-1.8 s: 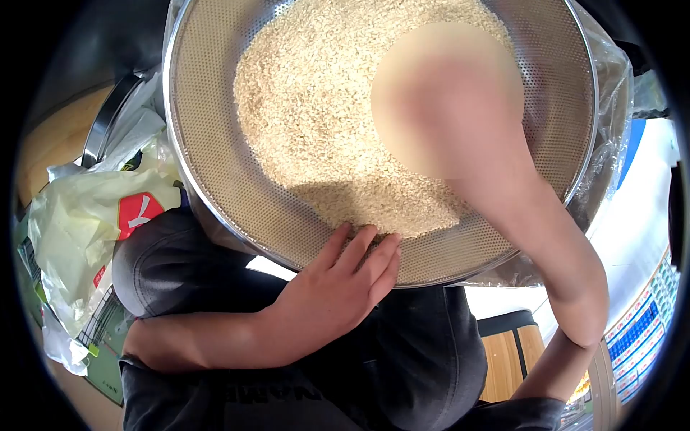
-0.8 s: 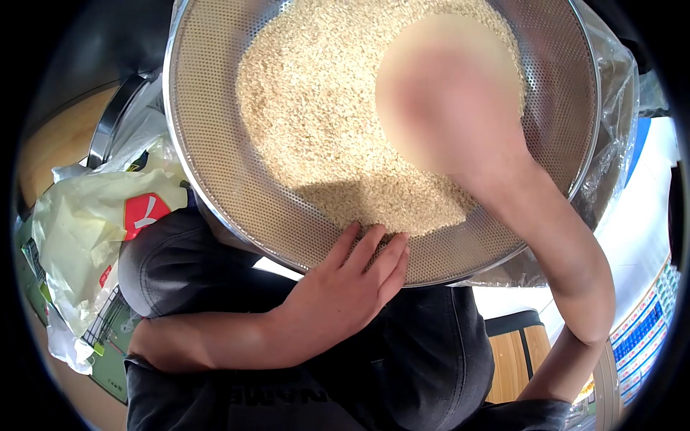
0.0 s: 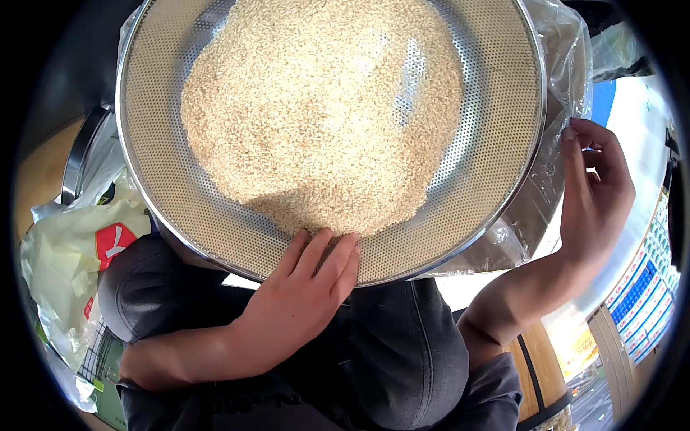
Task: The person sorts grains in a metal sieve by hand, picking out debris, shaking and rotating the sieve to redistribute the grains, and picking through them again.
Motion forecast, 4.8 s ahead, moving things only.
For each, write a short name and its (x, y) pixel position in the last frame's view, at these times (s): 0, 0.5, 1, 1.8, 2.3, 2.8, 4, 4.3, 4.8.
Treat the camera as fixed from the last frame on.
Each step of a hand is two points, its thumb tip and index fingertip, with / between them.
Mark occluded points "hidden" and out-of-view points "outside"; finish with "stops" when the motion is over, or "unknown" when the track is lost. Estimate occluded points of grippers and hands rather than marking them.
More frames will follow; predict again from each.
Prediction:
left hand: (332, 289)/(348, 251) (331, 288)/(347, 249) (331, 290)/(349, 249) (210, 199)/(209, 166) (297, 285)/(307, 242) (286, 280)/(312, 251) (285, 289)/(304, 261) (288, 287)/(308, 257) (329, 291)/(333, 230)
right hand: (573, 134)/(575, 118) (449, 118)/(439, 104) (376, 183)/(356, 168) (514, 112)/(528, 80) (338, 217)/(330, 204) (349, 214)/(345, 201) (327, 228)/(325, 217) (426, 197)/(411, 173) (606, 228)/(586, 205)

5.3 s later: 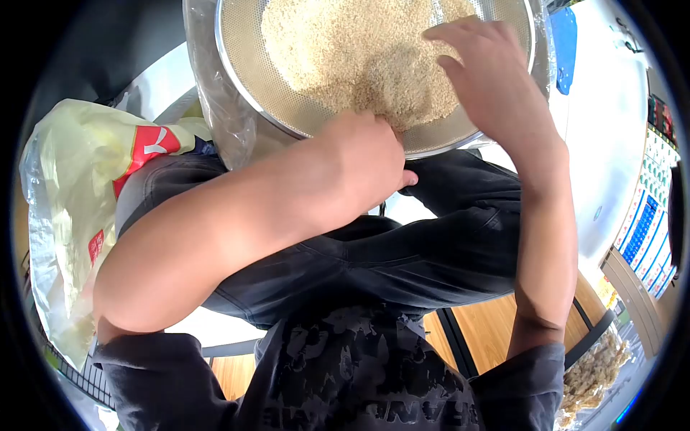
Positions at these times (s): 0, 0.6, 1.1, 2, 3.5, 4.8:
round metal sieve with grains: (373, 52) (373, 52) (373, 52) hidden (359, 56) (360, 33)
left hand: (395, 181)/(378, 145) (376, 82)/(366, 85) (327, 40)/(326, 45) unknown
right hand: (451, 50)/(437, 27) (415, 86)/(402, 82) (383, 85)/(370, 87) (391, 43)/(391, 70) outside outside

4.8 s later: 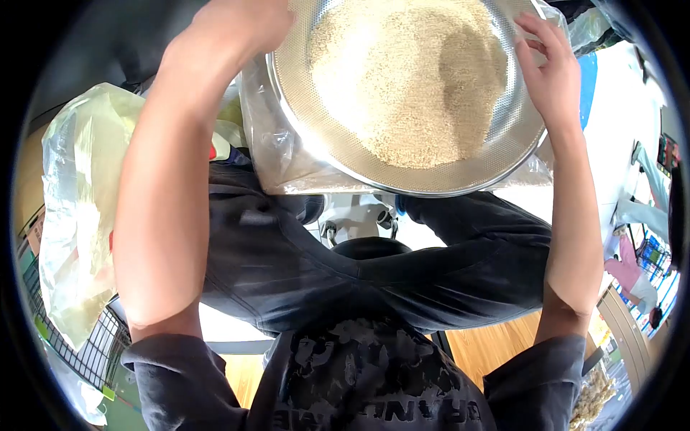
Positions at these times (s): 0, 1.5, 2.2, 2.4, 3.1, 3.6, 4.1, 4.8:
round metal sieve with grains: (410, 81) (382, 86) (400, 67) (400, 61) (396, 64) (395, 64) (394, 66) (389, 77)
left hand: (276, 7)/(259, 11) (216, 1)/(222, 25) outside/(224, 17) outside/(216, 20) outside/(202, 21) outside/(225, 20) (254, 1)/(235, 21) (254, 0)/(230, 19)
right hand: (521, 35)/(518, 16) (550, 62)/(548, 79) (560, 64)/(557, 87) (562, 62)/(557, 84) (561, 61)/(556, 84) (541, 64)/(540, 86) (530, 59)/(534, 61) (466, 38)/(466, 33)

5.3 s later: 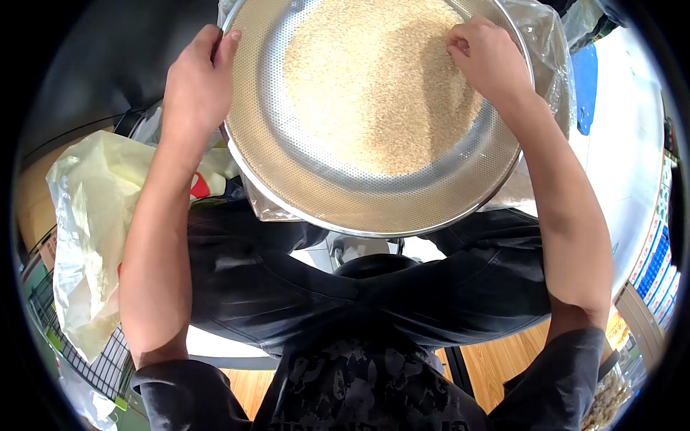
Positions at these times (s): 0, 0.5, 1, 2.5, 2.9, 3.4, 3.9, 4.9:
round metal sieve with grains: (375, 97) (378, 96) (375, 93) (365, 91) (361, 89) (361, 91) (364, 93) (368, 100)
right hand: (454, 46)/(454, 41) (484, 36)/(486, 38) (549, 47)/(546, 53) (363, 51)/(363, 8) (327, 84)/(319, 40) (305, 169)/(273, 136) (382, 58)/(365, 26) (340, 144)/(310, 120)

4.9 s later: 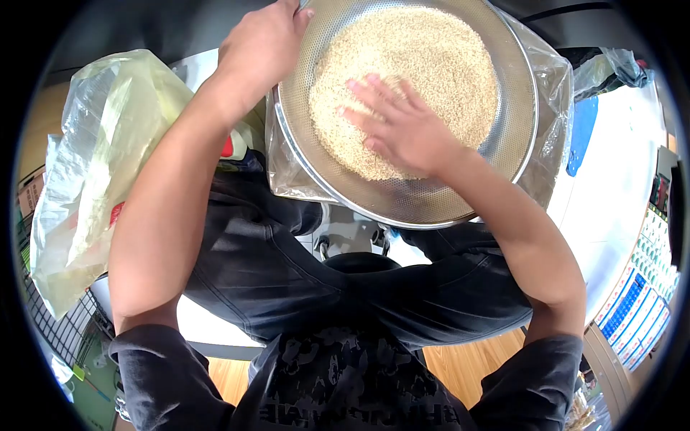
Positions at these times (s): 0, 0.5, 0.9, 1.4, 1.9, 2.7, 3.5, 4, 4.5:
round metal sieve with grains: (405, 102) (407, 103) (406, 104) (408, 103) (409, 103) (419, 101) (415, 102) (416, 100) (407, 98)
left hand: (301, 10)/(285, 18) (302, 10)/(285, 21) (302, 9)/(285, 20) (303, 8)/(286, 17) (308, 10)/(289, 12) outside/(296, 2) outside/(266, 18) (302, 5)/(281, 22) (307, 10)/(291, 22)
right hand: (367, 137)/(343, 108) (446, 76)/(439, 44) (423, 132)/(403, 99) (401, 177)/(379, 151) (500, 96)/(512, 94) (567, 111)/(561, 123) (554, 107)/(549, 125) (545, 107)/(544, 124) (528, 96)/(540, 97)

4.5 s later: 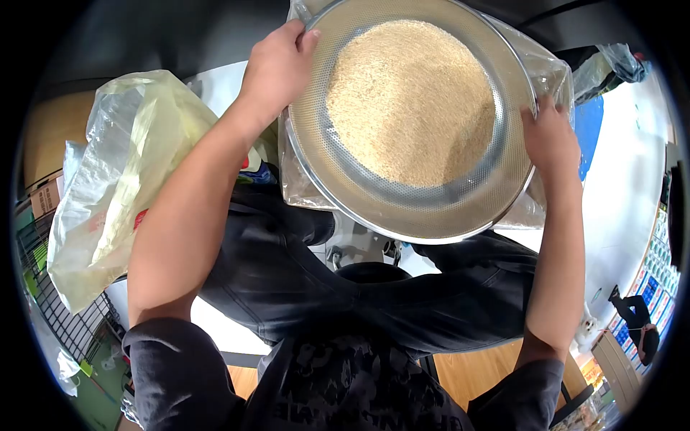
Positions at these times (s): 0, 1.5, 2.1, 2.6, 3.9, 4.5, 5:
round metal sieve with grains: (412, 113) (389, 104) (394, 110) (408, 119) (398, 116) stops
left hand: (315, 32)/(301, 43) (311, 31)/(304, 41) (314, 33)/(306, 40) (318, 32)/(307, 40) (333, 55)/(297, 54) (331, 54)/(293, 58) (329, 56)/(294, 59)
right hand: (527, 104)/(540, 105) (360, 44)/(358, 38) (420, 28)/(420, 22) (554, 119)/(555, 120) (393, 88)/(391, 79) stops

